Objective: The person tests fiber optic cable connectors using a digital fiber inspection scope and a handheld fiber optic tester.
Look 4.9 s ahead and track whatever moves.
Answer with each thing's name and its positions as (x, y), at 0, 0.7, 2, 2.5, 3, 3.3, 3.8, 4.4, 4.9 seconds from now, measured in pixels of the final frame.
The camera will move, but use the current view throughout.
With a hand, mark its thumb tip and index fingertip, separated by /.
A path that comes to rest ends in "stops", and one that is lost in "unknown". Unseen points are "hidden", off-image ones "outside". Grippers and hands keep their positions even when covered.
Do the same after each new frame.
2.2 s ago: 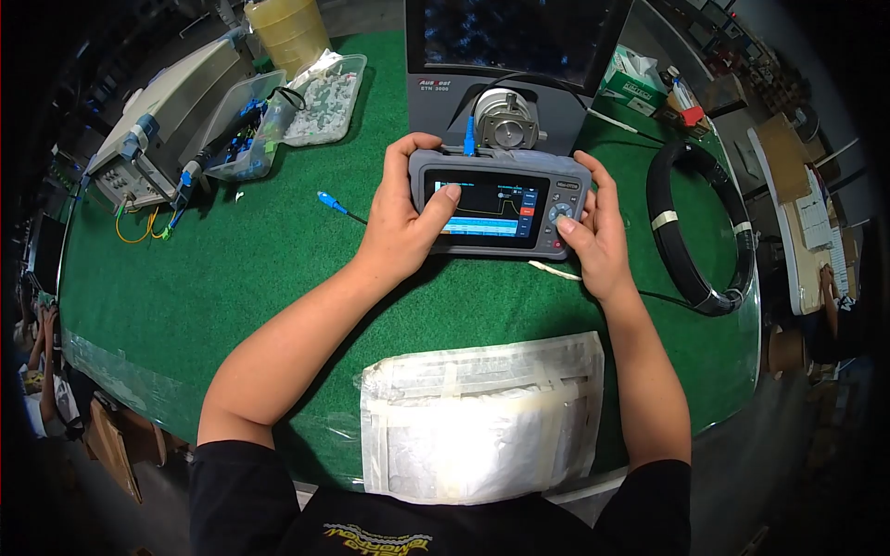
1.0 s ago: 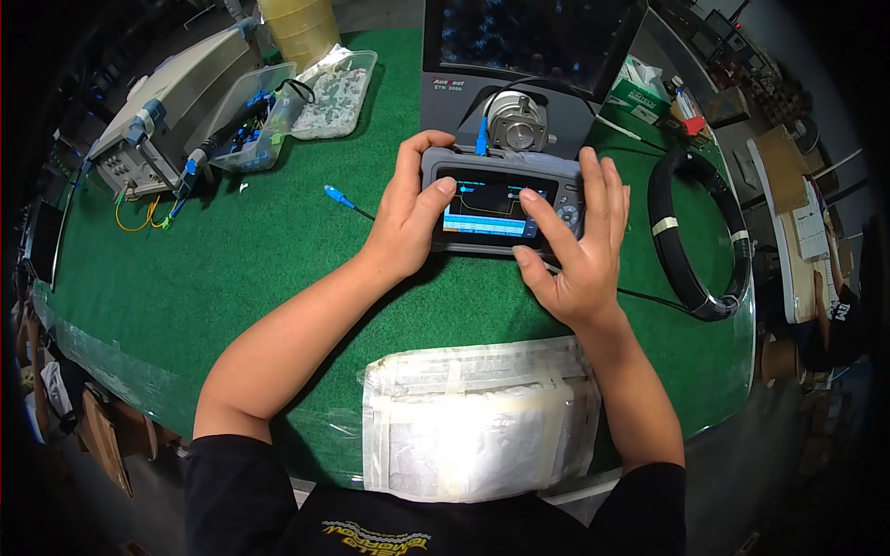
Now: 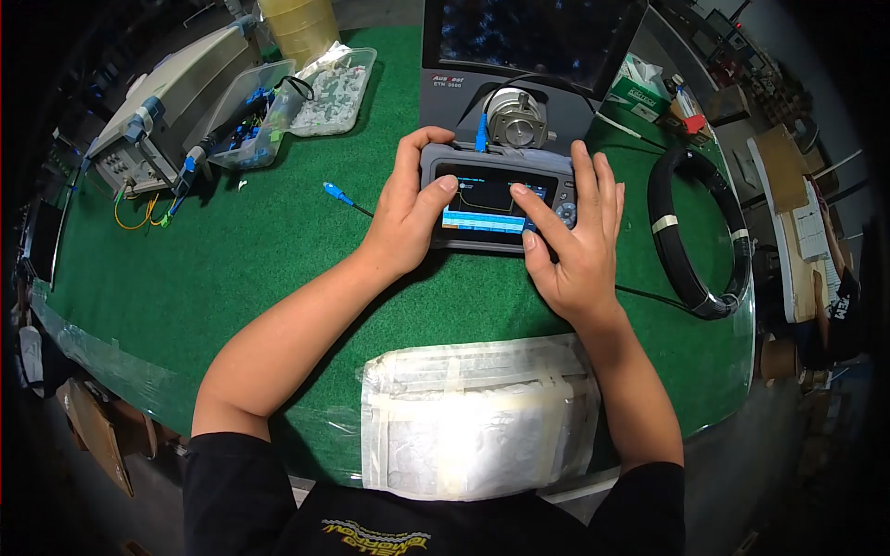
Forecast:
right hand: (533, 235)/(514, 193) (532, 236)/(514, 192) (565, 195)/(584, 160) (560, 215)/(585, 162) (560, 214)/(586, 164) (561, 214)/(586, 163) (562, 213)/(585, 165) (561, 212)/(585, 163) (577, 218)/(588, 161)

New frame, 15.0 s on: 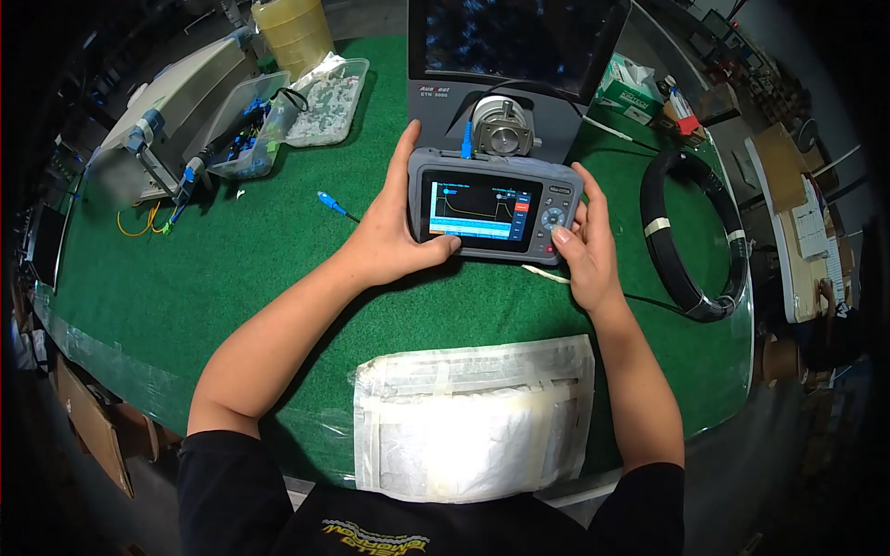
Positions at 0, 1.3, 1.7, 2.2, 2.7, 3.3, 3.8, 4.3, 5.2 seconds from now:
left hand: (449, 241)/(414, 122) (450, 222)/(416, 126) (442, 212)/(426, 131) (436, 209)/(429, 134) stops
right hand: (557, 228)/(576, 168) (545, 231)/(580, 164) (554, 222)/(579, 165) (553, 220)/(577, 165) (529, 210)/(575, 162) (557, 224)/(579, 165) (557, 223)/(579, 164) (541, 218)/(577, 165) (537, 208)/(575, 165)

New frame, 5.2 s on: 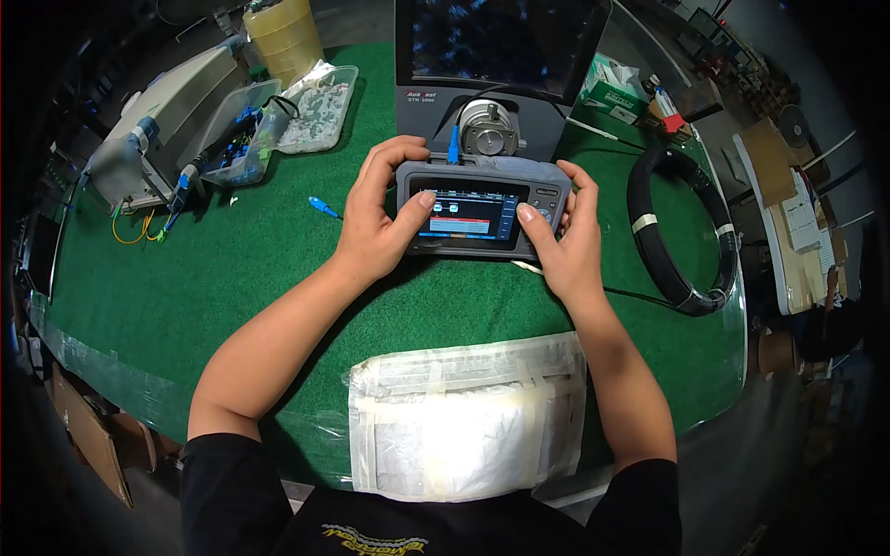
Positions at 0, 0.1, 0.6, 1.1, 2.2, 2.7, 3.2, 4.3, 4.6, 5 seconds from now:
left hand: (428, 197)/(419, 153) (427, 196)/(420, 153) (444, 140)/(441, 140) (463, 141)/(449, 143) (464, 141)/(453, 147) (460, 143)/(449, 147) (460, 142)/(448, 149) (463, 147)/(441, 155) stops
right hand: (523, 207)/(560, 164) (522, 207)/(560, 164) (515, 209)/(561, 162) (491, 249)/(480, 210) (547, 221)/(569, 165) (545, 221)/(567, 166) (541, 222)/(566, 166) (549, 222)/(566, 166) stops

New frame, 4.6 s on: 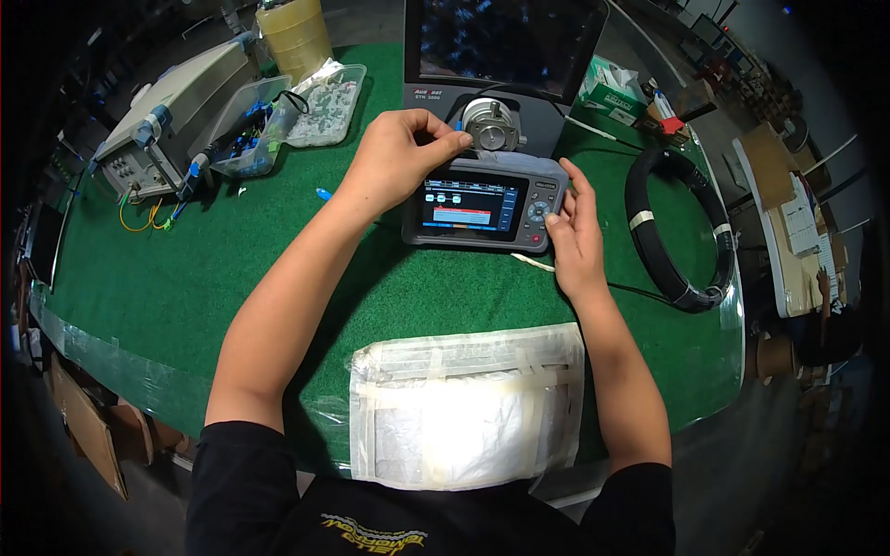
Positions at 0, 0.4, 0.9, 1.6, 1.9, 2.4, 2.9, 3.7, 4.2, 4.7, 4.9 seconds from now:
left hand: (465, 141)/(445, 150) (466, 140)/(446, 149) (465, 142)/(444, 150) (430, 180)/(453, 131) (424, 202)/(456, 123) (433, 202)/(449, 127) (446, 224)/(433, 125) (431, 209)/(433, 136) (432, 207)/(434, 140) (435, 202)/(434, 147) (437, 203)/(434, 148)
right hand: (550, 216)/(565, 161) (549, 216)/(564, 161) (543, 214)/(565, 161) (542, 212)/(563, 161) (544, 213)/(563, 160) (535, 218)/(559, 163) (533, 216)/(560, 162) (539, 228)/(528, 203) (537, 232)/(521, 205) (544, 206)/(568, 163) (541, 207)/(559, 165)

